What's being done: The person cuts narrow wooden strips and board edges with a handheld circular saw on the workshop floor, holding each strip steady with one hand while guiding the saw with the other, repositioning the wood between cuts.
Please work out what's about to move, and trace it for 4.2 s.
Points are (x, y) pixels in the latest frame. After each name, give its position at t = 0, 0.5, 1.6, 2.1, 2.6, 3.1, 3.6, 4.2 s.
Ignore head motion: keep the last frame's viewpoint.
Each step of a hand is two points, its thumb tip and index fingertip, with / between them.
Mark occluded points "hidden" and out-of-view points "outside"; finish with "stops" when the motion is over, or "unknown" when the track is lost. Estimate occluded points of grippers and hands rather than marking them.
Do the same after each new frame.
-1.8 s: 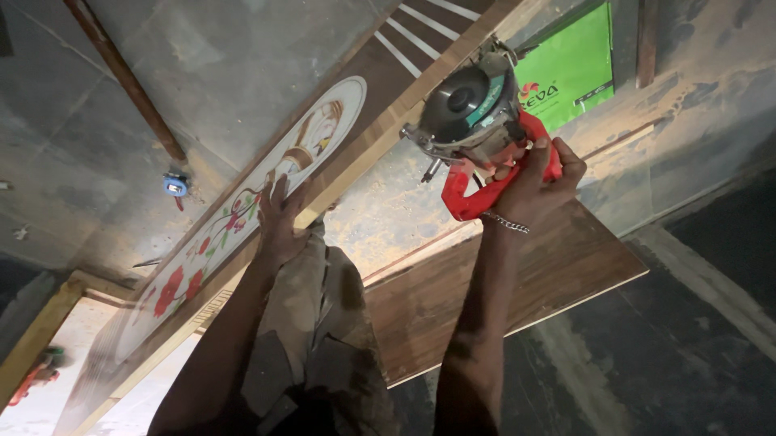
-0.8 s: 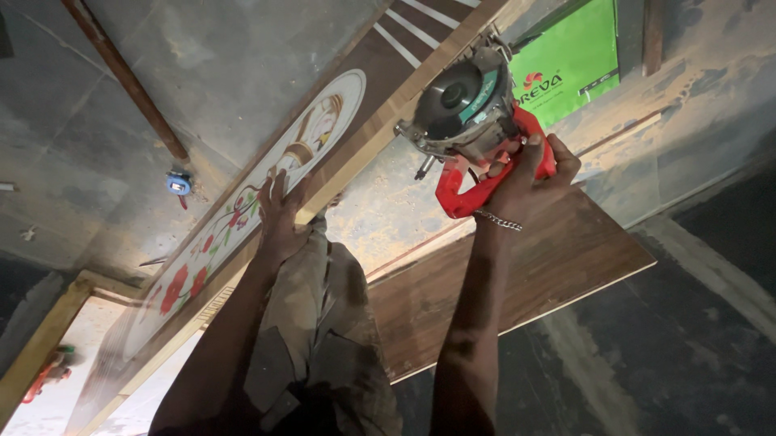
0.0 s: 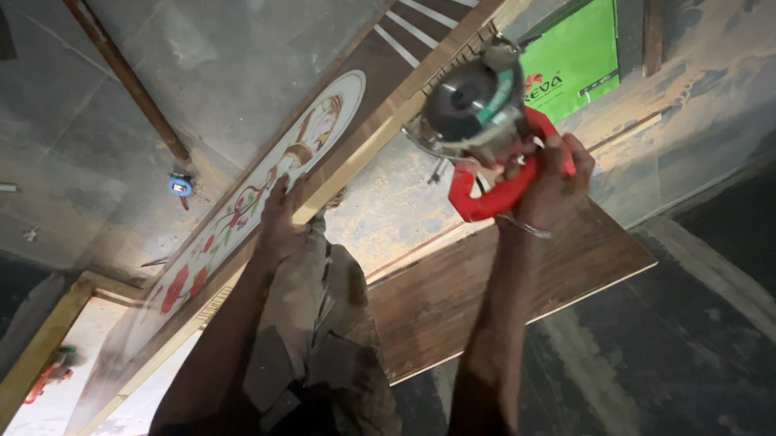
red-handled circular saw: (491, 127) (501, 220) (199, 337) (65, 397) (56, 431) outside (81, 435) outside
wooden door panel with floral print and white stripes: (297, 160) (284, 184) (158, 252) (159, 234) (135, 268) (120, 292) (95, 361) (74, 408)
left hand: (309, 224)/(299, 175) (217, 294)/(198, 272) (134, 304)/(112, 292) (69, 395)/(24, 406) (53, 357)/(26, 360) (79, 358)/(60, 360) (75, 358)/(59, 353) (69, 377)/(65, 373)
right hand: (554, 145)/(563, 142) (564, 243)/(575, 231) (202, 344)/(205, 342) (47, 394)/(47, 382) (35, 427)/(27, 422) outside outside/(54, 434) outside

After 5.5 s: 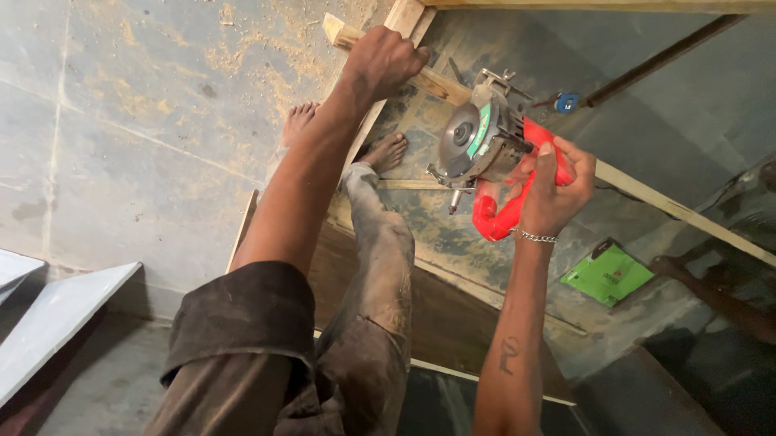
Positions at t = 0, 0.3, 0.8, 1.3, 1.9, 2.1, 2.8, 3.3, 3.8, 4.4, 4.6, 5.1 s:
red-handled circular saw: (500, 151) (500, 145) (506, 140) (504, 148) (506, 152) (507, 149) (509, 170) (514, 174) (519, 174) (526, 170) stops
wooden door panel with floral print and white stripes: (604, 173) (608, 172) (612, 174) (604, 171) (604, 172) (602, 173) (600, 173) (603, 176) (606, 179) (617, 184) stops
left hand: (408, 57)/(407, 54) (414, 53)/(404, 55) (413, 57)/(407, 56) (402, 52)/(400, 56) (396, 58)/(389, 54) (391, 60)/(389, 55) (386, 63)/(390, 55) (383, 63)/(384, 57) (381, 66)/(390, 56) (384, 62)/(389, 54) (381, 68)/(383, 57) (381, 72)/(388, 57)
right hand: (547, 146)/(554, 140) (549, 143)/(559, 137) (556, 134)/(565, 128) (547, 147)/(557, 142) (548, 148)/(556, 142) (545, 149)/(555, 146) (549, 169)/(560, 164) (555, 172)/(563, 168) (559, 174)/(568, 170) (568, 172)/(577, 167) (569, 168)/(579, 165) (564, 170)/(573, 167)

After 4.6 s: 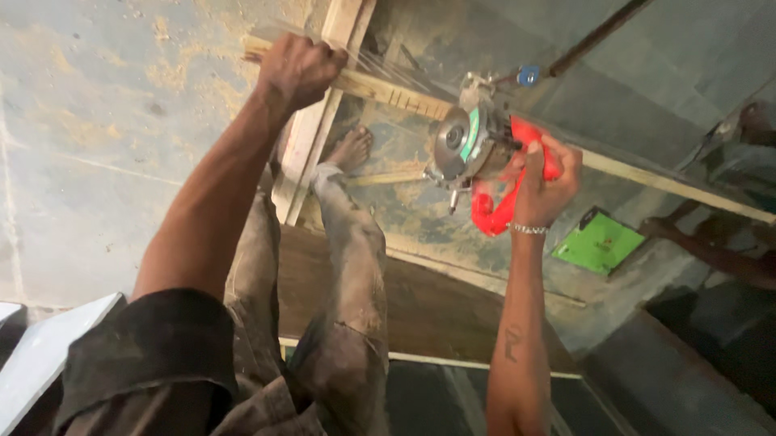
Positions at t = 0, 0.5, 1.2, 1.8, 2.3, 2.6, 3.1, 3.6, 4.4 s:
red-handled circular saw: (491, 148) (487, 150) (477, 160) (478, 147) (470, 149) (471, 141) (490, 164) (496, 157) (503, 157)
wooden door panel with floral print and white stripes: (590, 159) (587, 154) (576, 149) (581, 149) (573, 147) (576, 149) (575, 149) (574, 145) (566, 142)
left hand: (333, 64)/(334, 53) (334, 69)/(340, 52) (337, 67)/(334, 59) (343, 64)/(346, 52) (346, 75)/(347, 64) (344, 73)/(344, 60) (339, 60)/(338, 57) (339, 53)/(339, 52) (335, 54)/(339, 52)
right hand: (533, 146)/(544, 141) (529, 148)/(538, 144) (520, 153)/(530, 146) (519, 141)/(528, 135) (510, 146)/(521, 138) (514, 138)/(523, 131) (531, 163)/(540, 156) (540, 155)/(551, 149) (547, 152)/(556, 146)

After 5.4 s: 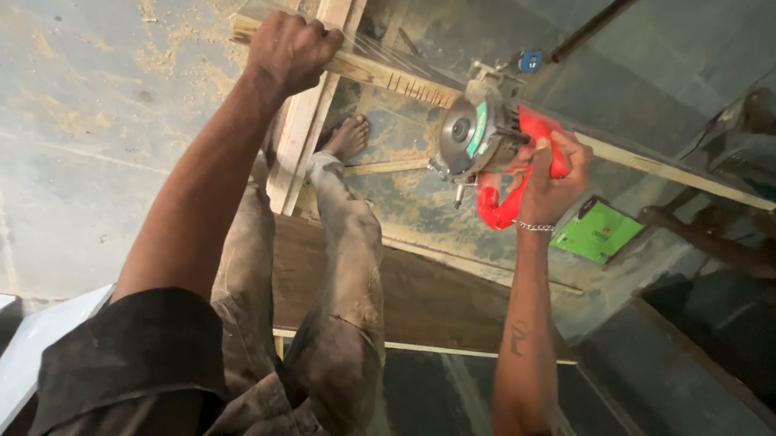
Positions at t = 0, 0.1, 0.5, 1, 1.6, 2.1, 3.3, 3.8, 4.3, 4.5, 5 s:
red-handled circular saw: (500, 143) (496, 149) (504, 150) (507, 151) (514, 143) (520, 140) (536, 134) (541, 146) (574, 163) (590, 171) (636, 202)
wooden door panel with floral print and white stripes: (589, 139) (587, 136) (577, 134) (580, 134) (592, 133) (605, 137) (622, 132) (464, 90) (462, 99) (475, 98) (474, 88)
left hand: (325, 40)/(326, 34) (327, 40)/(324, 35) (324, 42)/(329, 33) (330, 40)/(340, 31) (325, 42)/(331, 32) (334, 38)/(331, 31) (338, 35)/(347, 22) (287, 58)/(316, 34) (300, 71)/(328, 50) (312, 87)/(334, 60) (291, 60)/(325, 31)
right hand: (542, 144)/(553, 138) (540, 149)/(550, 143) (546, 152)/(555, 147) (551, 157)/(561, 150) (559, 144)/(569, 140) (567, 139)/(577, 133) (585, 131)/(598, 127) (582, 135)/(596, 135) (573, 165)/(590, 155) (581, 180)/(593, 168) (665, 226)/(662, 218)

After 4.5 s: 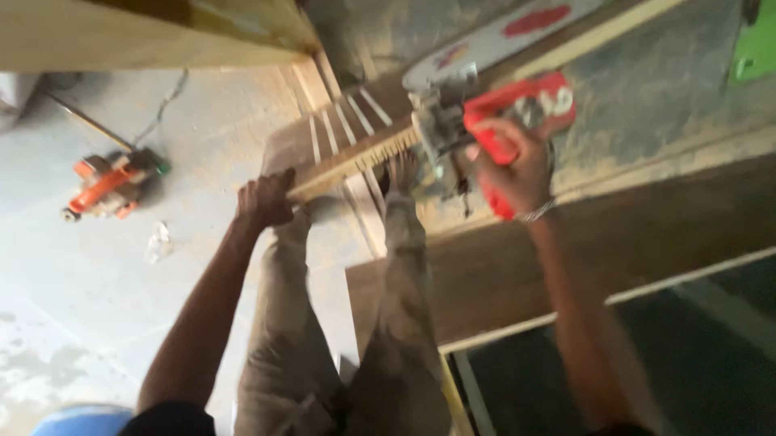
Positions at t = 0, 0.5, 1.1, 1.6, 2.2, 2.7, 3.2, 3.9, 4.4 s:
red-handled circular saw: (473, 131) (473, 164) (418, 207) (426, 209) (439, 206) (438, 203) (443, 202) (438, 202) (432, 205)
wooden door panel with floral print and white stripes: (406, 103) (405, 92) (421, 106) (423, 107) (428, 114) stops
left hand: (288, 204)/(290, 175) (267, 199)/(275, 162) (290, 204)/(287, 170) (303, 212)/(299, 175) (303, 224)/(306, 180) (301, 230)/(302, 181) (304, 224)/(306, 180) stops
right hand: (468, 146)/(477, 123) (514, 166)/(525, 149) (457, 218)/(464, 214) (467, 226)/(473, 223) (483, 226)/(488, 223) (481, 227)/(486, 222) (485, 224)/(494, 221) (478, 230)/(488, 226) (470, 233)/(479, 228)

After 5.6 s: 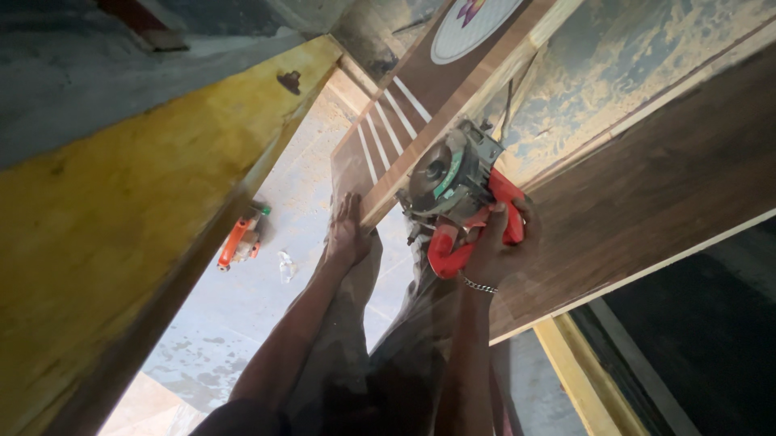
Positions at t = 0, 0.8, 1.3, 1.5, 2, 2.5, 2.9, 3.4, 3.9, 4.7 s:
red-handled circular saw: (458, 191) (475, 178) (480, 173) (476, 176) (473, 178) (482, 178) (479, 182) (475, 184) (470, 188) (465, 188)
right hand: (505, 204)/(516, 199) (520, 191)/(532, 182) (528, 186)/(535, 181) (525, 186)/(532, 182) (522, 188)/(529, 183) (542, 176)/(538, 176) (535, 185)/(534, 182) (531, 193)/(538, 189) (519, 200)/(528, 195) (514, 203)/(524, 199)

